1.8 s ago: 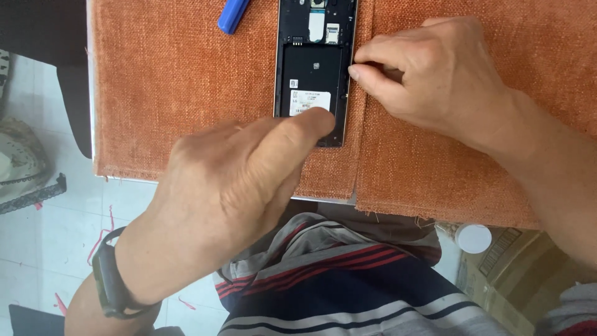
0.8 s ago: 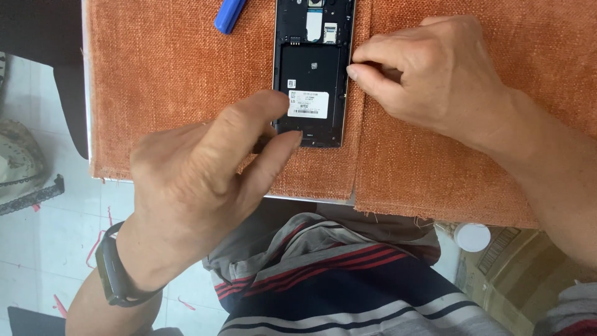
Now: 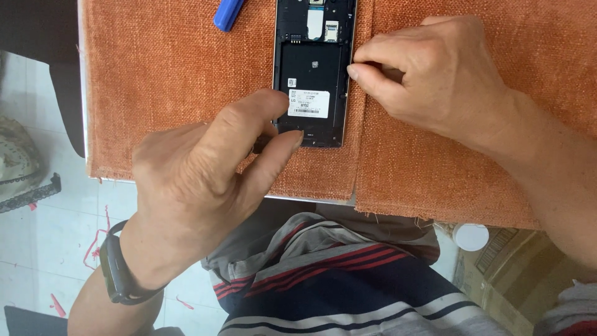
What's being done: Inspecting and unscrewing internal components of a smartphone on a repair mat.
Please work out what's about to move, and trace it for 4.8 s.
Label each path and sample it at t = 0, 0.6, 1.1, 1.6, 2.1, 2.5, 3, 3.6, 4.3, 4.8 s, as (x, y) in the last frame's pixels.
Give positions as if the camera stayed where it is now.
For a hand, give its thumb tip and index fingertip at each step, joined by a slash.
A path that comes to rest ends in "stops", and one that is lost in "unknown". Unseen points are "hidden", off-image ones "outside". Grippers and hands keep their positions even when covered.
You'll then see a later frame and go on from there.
black precision screwdriver: (261, 144) (245, 124) (252, 120) (222, 142) (224, 148) (224, 149) (213, 141) (242, 147) (279, 152) hidden
left hand: (293, 128)/(277, 104) (274, 102)/(241, 65) (278, 96)/(245, 61) (216, 125)/(190, 108) (223, 134)/(192, 115) (222, 134)/(193, 115) (207, 123)/(184, 108) (254, 141)/(220, 101) (285, 155)/(291, 129) (314, 138)/(326, 125)
right hand: (358, 56)/(367, 72) (313, 147)/(314, 123) (315, 139)/(320, 126) outside outside outside outside (365, 27)/(366, 27) (361, 49)/(357, 43) (364, 52)/(357, 43)

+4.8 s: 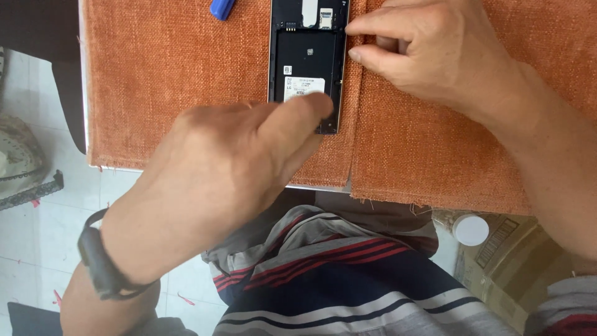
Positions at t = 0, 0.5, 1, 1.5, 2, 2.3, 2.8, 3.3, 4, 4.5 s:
left hand: (305, 127)/(316, 113) (310, 113)/(304, 125) (321, 110)/(277, 122) (315, 111)/(281, 120) (300, 125)/(311, 127) (289, 124)/(306, 135) (261, 151)/(319, 140) (280, 110)/(294, 132) (286, 129)/(343, 88) (317, 130)/(343, 86)

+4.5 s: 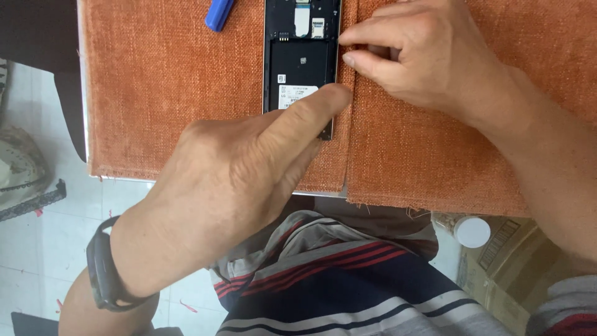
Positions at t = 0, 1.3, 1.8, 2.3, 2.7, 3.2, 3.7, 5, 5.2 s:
left hand: (312, 138)/(335, 95) (302, 127)/(313, 126) (290, 133)/(303, 139) (276, 159)/(308, 169) (277, 139)/(309, 159) (305, 132)/(311, 157) (281, 128)/(318, 136) (291, 135)/(315, 126) (311, 122)/(300, 121)
right hand: (348, 45)/(343, 39) (348, 48)/(345, 41) (348, 50)/(343, 41) (348, 55)/(344, 53) (349, 57)/(343, 54) (349, 55)/(345, 51) stops

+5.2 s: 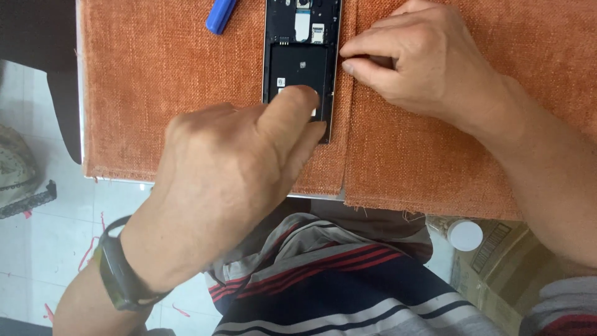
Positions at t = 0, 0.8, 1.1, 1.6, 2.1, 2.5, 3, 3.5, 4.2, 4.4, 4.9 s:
left hand: (310, 125)/(299, 124) (303, 135)/(294, 126) (301, 143)/(314, 132) (316, 131)/(308, 102) (305, 143)/(322, 117) (292, 118)/(291, 140) (296, 133)/(289, 142) (283, 137)/(309, 143) (318, 116)/(293, 138) (269, 145)/(310, 138) (283, 140)/(312, 132)

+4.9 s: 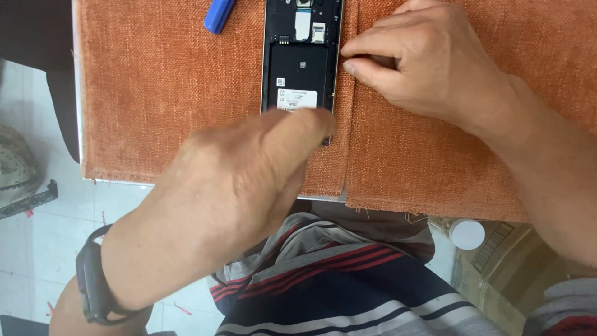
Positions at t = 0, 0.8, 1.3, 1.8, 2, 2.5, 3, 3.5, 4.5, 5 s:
left hand: (286, 141)/(315, 133) (306, 142)/(306, 133) (305, 121)/(293, 137) (277, 122)/(304, 130) (285, 154)/(336, 129) (340, 131)/(325, 112) (285, 140)/(308, 129) (270, 151)/(317, 142) (279, 155)/(286, 153) (289, 160)/(315, 108)

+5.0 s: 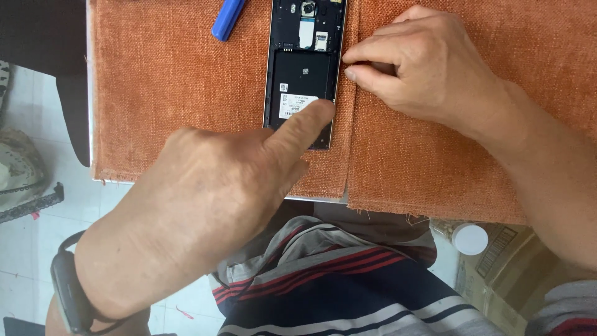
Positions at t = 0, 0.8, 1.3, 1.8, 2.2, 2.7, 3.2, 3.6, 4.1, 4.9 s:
left hand: (291, 161)/(316, 111) (338, 131)/(307, 121) (326, 139)/(317, 110) (294, 144)/(328, 120) (264, 159)/(327, 135) (295, 129)/(297, 134) (286, 151)/(329, 135) (258, 149)/(316, 136) (271, 151)/(327, 139) (292, 141)/(321, 131)

